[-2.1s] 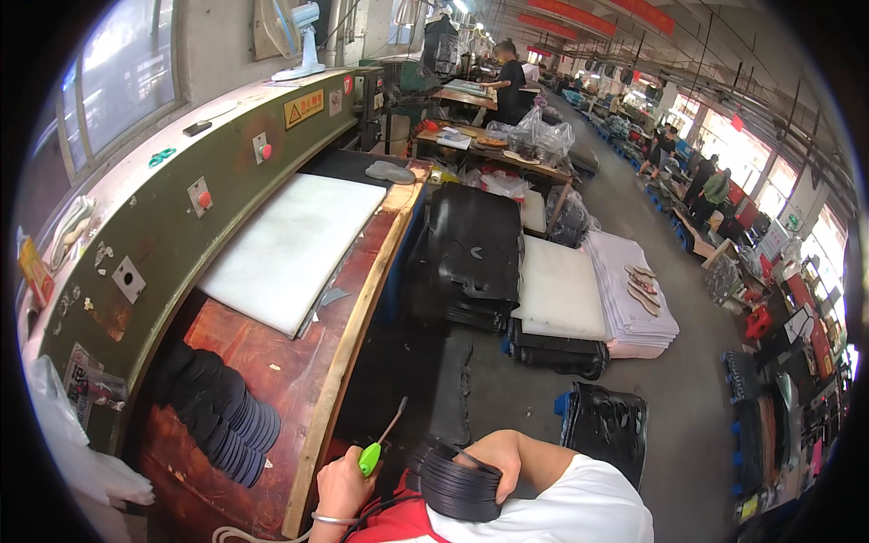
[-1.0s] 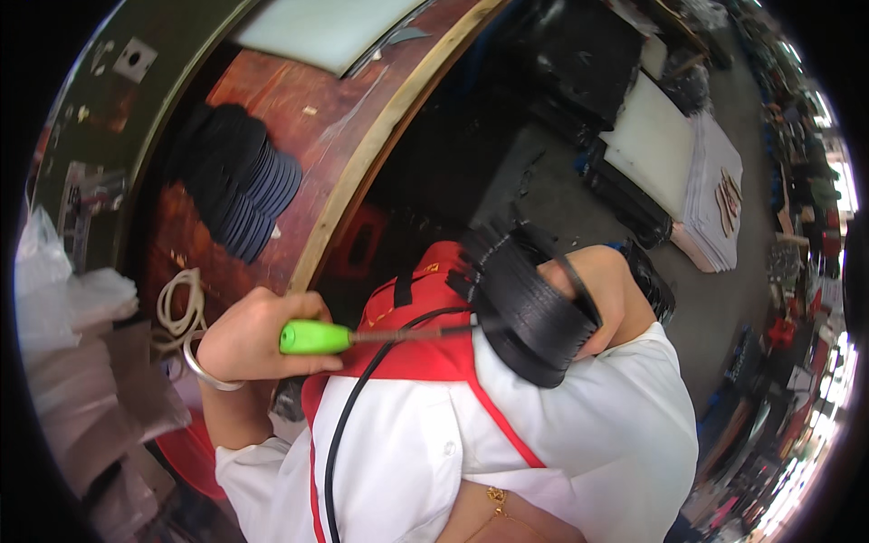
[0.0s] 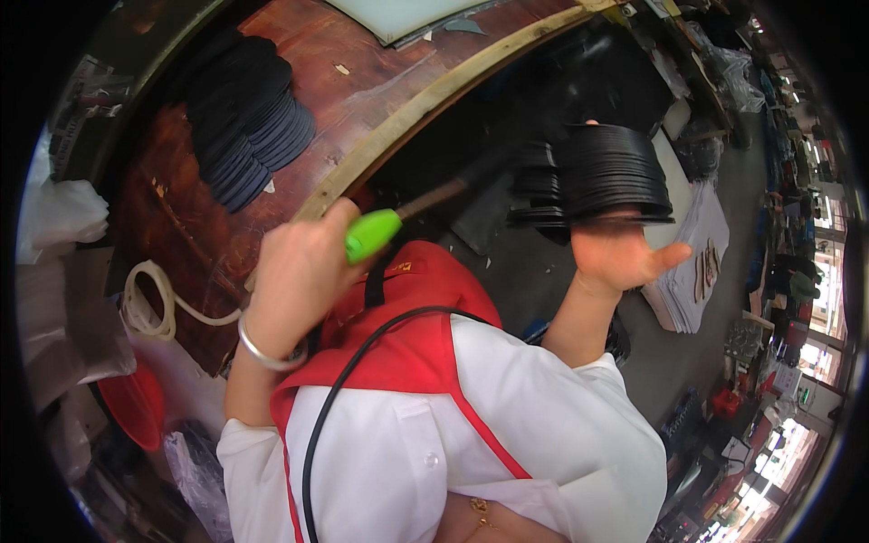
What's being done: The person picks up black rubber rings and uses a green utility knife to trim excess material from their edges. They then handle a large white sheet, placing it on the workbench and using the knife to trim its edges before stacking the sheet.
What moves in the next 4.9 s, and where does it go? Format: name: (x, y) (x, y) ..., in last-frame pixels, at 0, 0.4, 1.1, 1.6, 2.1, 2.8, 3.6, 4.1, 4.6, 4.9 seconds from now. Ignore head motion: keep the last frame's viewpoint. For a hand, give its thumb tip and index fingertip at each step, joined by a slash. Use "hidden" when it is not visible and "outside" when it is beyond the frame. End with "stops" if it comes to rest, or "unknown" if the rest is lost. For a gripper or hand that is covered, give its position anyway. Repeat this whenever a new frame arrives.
green air blow gun: (373, 233) (387, 236) (412, 259) (263, 186) (234, 229) (234, 229) (234, 229) (234, 229) (234, 229) (253, 225)
stack of black rubber rings: (597, 181) (595, 176) (613, 164) (599, 150) (404, 95) (177, 429) (258, 418) (248, 385) (223, 418) (223, 418)
left hand: (369, 247)/(349, 229) (388, 256)/(365, 233) (417, 277)/(390, 256) (270, 203)/(250, 178) (390, 182)/(253, 81) (197, 430)/(150, 442) (227, 444)/(230, 436) (218, 413)/(231, 409) (208, 323)/(196, 317) (236, 265)/(223, 243)
right hand: (699, 251)/(630, 136) (712, 247)/(641, 127) (711, 199)/(654, 137) (732, 184)/(633, 93) (567, 108)/(357, 36) (266, 408)/(146, 356) (234, 405)/(248, 413) (273, 399)/(276, 391) (254, 358)/(258, 355) (283, 284)/(304, 269)

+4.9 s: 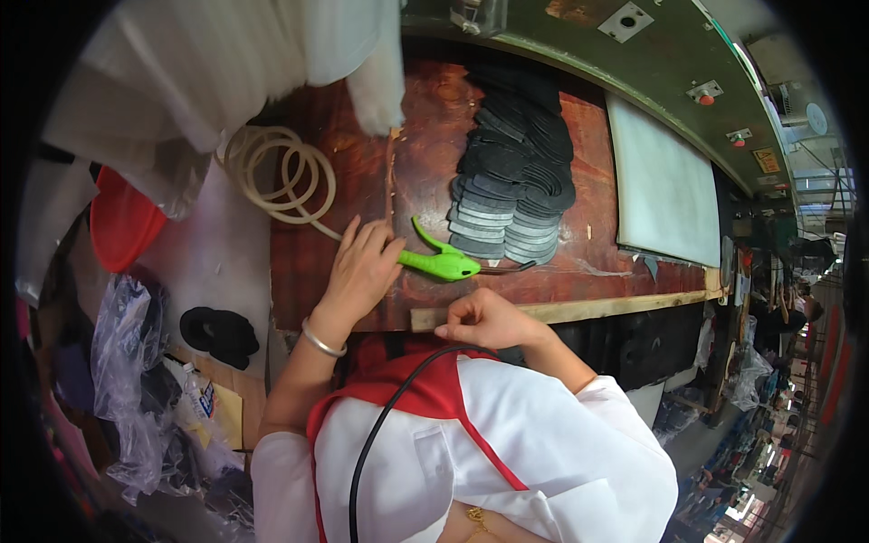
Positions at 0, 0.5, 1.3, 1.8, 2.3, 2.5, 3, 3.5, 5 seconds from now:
green air blow gun: (445, 263) (374, 299) (216, 261) (221, 286) (282, 255) (391, 311) (481, 262) (459, 226) (459, 226)
stack of black rubber rings: (513, 176) (513, 176) (513, 176) (513, 176) (513, 176) (513, 176) (513, 176) (523, 191) (668, 287)
small stack of black rubber rings: hidden hidden hidden hidden hidden hidden hidden (552, 113) (508, 136)
left hand: (391, 265)/(401, 239) (364, 291)/(350, 263) (227, 309)/(223, 295) (228, 310)/(222, 296) (224, 291)/(189, 262) (392, 279)/(372, 225) (454, 277)/(465, 241) (526, 196)/(547, 162) (535, 123)/(542, 97)
right hand: (438, 336)/(461, 341) (323, 257)/(301, 218) (234, 271)/(253, 236) (247, 299)/(251, 253) (267, 254)/(291, 217) (337, 325)/(371, 266) (552, 267)/(545, 256) (547, 259)/(534, 249) (650, 306)/(645, 272)

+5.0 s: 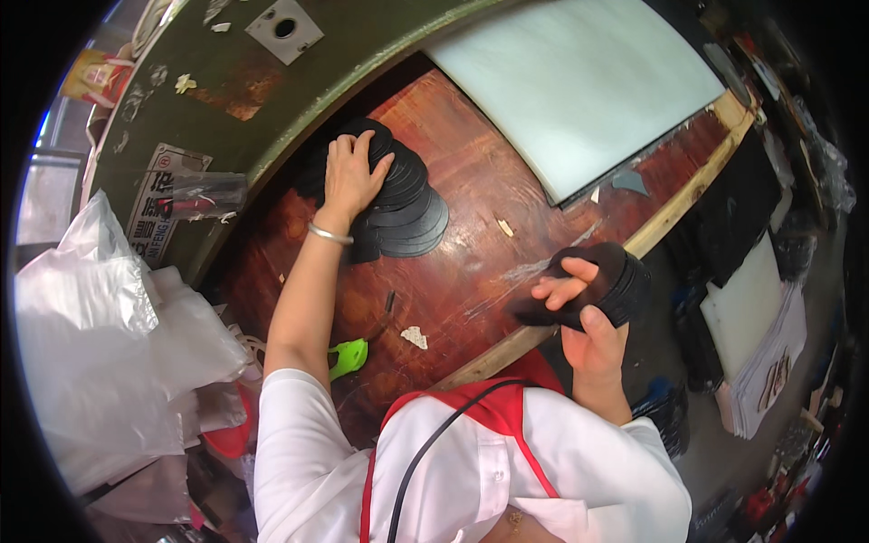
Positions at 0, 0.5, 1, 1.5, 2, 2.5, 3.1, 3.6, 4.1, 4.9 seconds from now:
green air blow gun: (348, 357) (348, 357) (348, 357) (348, 357) (348, 357) (348, 357) (348, 357) (374, 410) (395, 378) (413, 373)
stack of black rubber rings: (591, 285) (581, 273) (580, 281) (520, 269) (528, 291) (461, 355) (455, 366) (494, 375) (557, 351) (590, 387)
small stack of black rubber rings: (383, 190) (374, 192) (371, 169) (406, 196) (449, 269) hidden hidden hidden hidden hidden
left hand: (388, 158)/(369, 131) (422, 248)/(427, 182) (397, 189)/(401, 137) (400, 201)/(386, 154) (472, 312)/(395, 211) (460, 381)/(418, 312) (376, 366)/(340, 332) (386, 416)/(361, 405) (404, 390)/(378, 382) (416, 392)/(393, 374)
right hand: (586, 317)/(571, 257) (572, 298)/(556, 244) (562, 297)/(549, 252) (477, 295)/(477, 243) (490, 327)/(487, 293) (478, 432)/(442, 337) (562, 441)/(438, 276) (622, 459)/(537, 229) (716, 412)/(637, 218) (756, 445)/(694, 262)

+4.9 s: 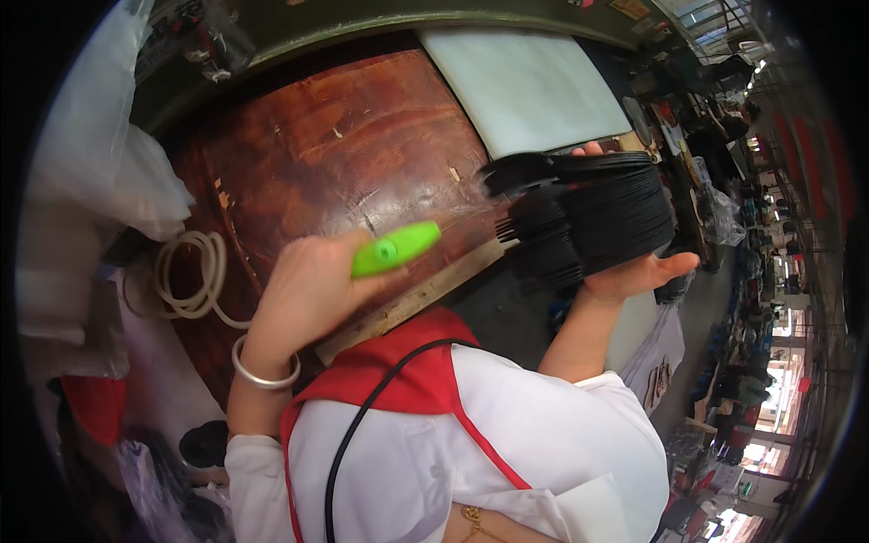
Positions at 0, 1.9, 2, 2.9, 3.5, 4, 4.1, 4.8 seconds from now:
green air blow gun: (395, 248) (261, 235) (261, 256) (280, 300) (269, 274) (265, 310) (242, 255) (264, 359)
stack of black rubber rings: (587, 214) (419, 257) (411, 261) (386, 309) (382, 320) (404, 315) (407, 313) (413, 303)
left hand: (390, 278)/(363, 259) (270, 315)/(243, 279) (267, 317)/(240, 281) (272, 313)/(224, 271) (272, 305)/(219, 266) (253, 319)/(206, 289) (256, 314)/(209, 289) (265, 388)/(215, 344)
right hand: (702, 265)/(630, 153) (425, 338)/(424, 315) (420, 342)/(415, 316) (431, 383)/(419, 374) (425, 395)/(410, 387) (420, 385)/(375, 367) (420, 382)/(377, 362) (437, 372)/(405, 358)

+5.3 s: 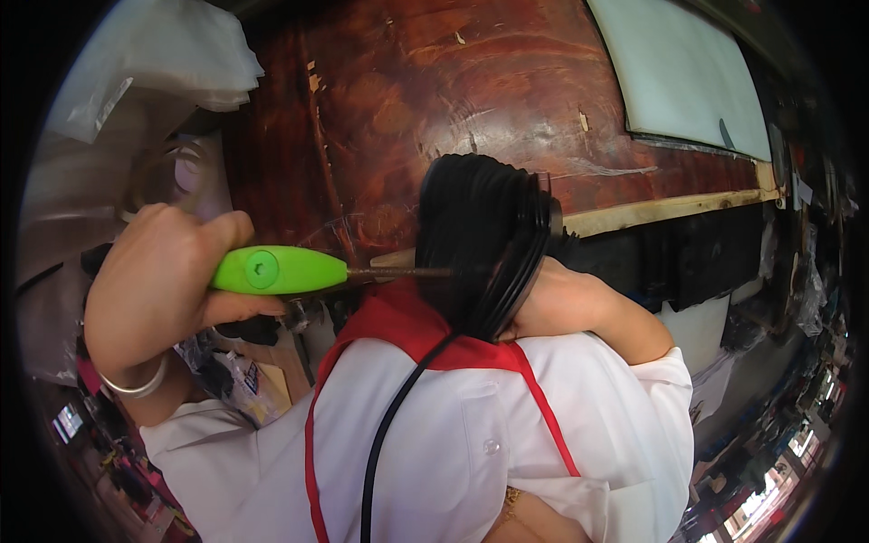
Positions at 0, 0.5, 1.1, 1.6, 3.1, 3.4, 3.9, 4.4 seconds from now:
green air blow gun: (278, 270) (277, 302) (286, 256) (441, 224) (448, 112) (383, 121) stops
stack of black rubber rings: (485, 242) (487, 242) (548, 215) (689, 174) (710, 92) (642, 53) (247, 199) (163, 401)
left hand: (272, 331)/(225, 267) (268, 316)/(221, 260) (281, 295)/(235, 245) (426, 248)/(379, 213) (452, 153)/(416, 130) (482, 112)/(392, 13) (294, 239)/(128, 226) (188, 379)/(136, 415)
right hand: (490, 334)/(462, 306) (491, 329)/(469, 307) (543, 294)/(525, 226) (784, 306)/(762, 168) (823, 182)/(777, 80) (800, 109)/(702, 8) (430, 122)/(317, 82) (247, 411)/(199, 345)

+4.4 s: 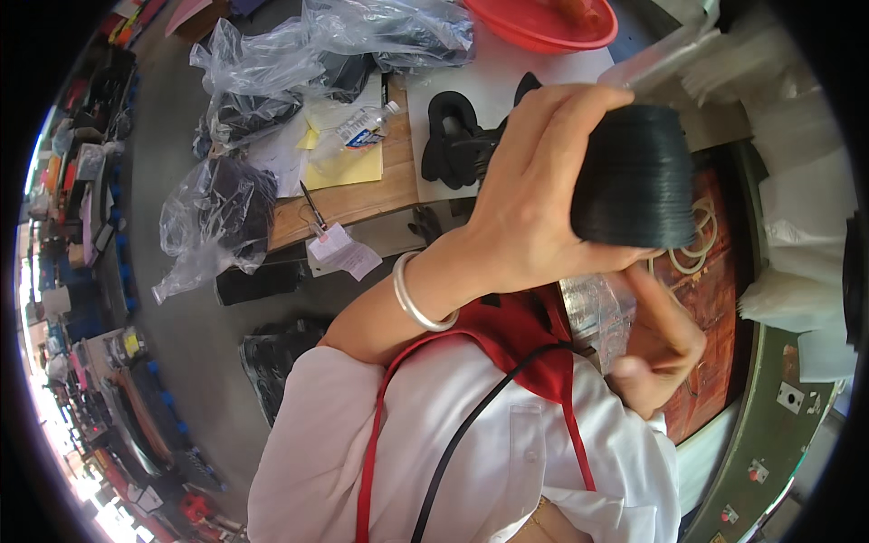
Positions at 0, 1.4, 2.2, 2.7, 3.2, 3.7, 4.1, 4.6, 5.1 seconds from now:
stack of black rubber rings: (618, 174) (442, 168) (457, 130) (457, 130) (457, 130) hidden hidden hidden hidden
large white cutting sheet: (699, 459) (699, 459) (699, 459) (699, 459) (699, 459) (699, 459) (699, 459) (699, 459) (657, 471)
left hand: (627, 237)/(623, 97) (414, 116)/(426, 122) (403, 104)/(412, 107) (374, 138)/(385, 142) (510, 383)/(531, 380) (603, 514)/(611, 510) (617, 513)/(626, 515) (669, 476)/(682, 475) (654, 427)/(648, 408)
right hand: (615, 355)/(640, 254) (504, 187)/(460, 176) (512, 142)/(516, 151) (526, 140)/(524, 148) (490, 430)/(495, 421) outside/(518, 528) outside outside (619, 529)/(618, 533)

